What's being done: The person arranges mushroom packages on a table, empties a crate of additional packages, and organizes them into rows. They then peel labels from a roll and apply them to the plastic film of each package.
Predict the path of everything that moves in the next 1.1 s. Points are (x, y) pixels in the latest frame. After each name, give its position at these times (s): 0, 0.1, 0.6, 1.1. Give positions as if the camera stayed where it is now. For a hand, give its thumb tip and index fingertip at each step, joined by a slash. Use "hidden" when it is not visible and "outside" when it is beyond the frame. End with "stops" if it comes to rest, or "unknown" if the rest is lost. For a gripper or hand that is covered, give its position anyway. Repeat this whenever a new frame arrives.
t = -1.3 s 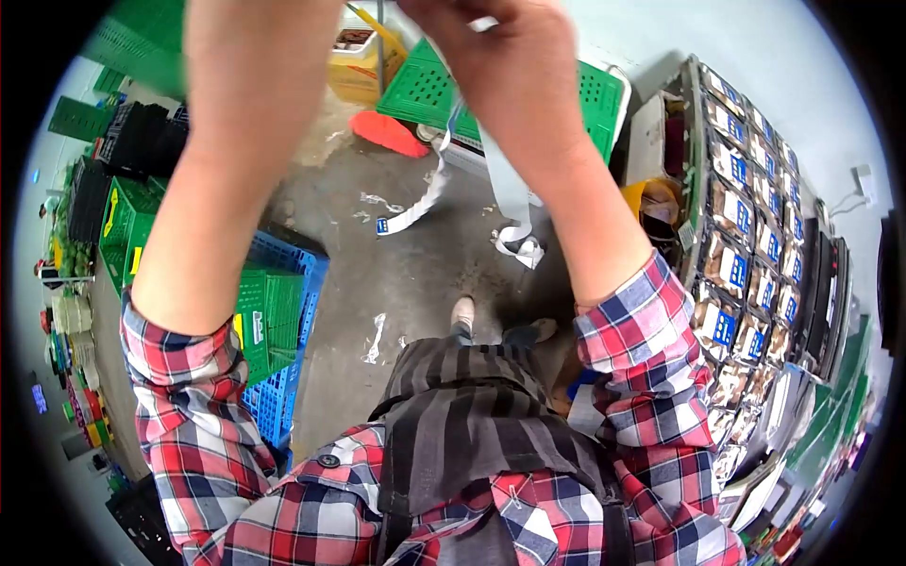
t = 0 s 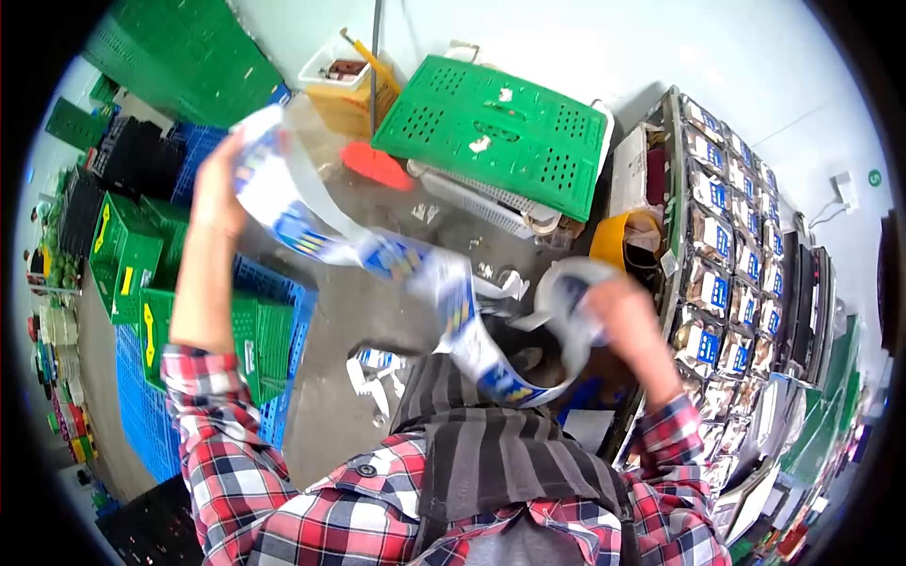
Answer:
strip of blue and white labels: (418, 269) (412, 323) (610, 341) (654, 358)
left hand: (245, 136)/(268, 131) (337, 141)/(362, 148) (618, 311)/(597, 320) (655, 336)/(640, 348)
right hand: (623, 303)/(620, 293) (568, 334)/(568, 328) (631, 364)/(638, 359) (665, 381)/(672, 371)

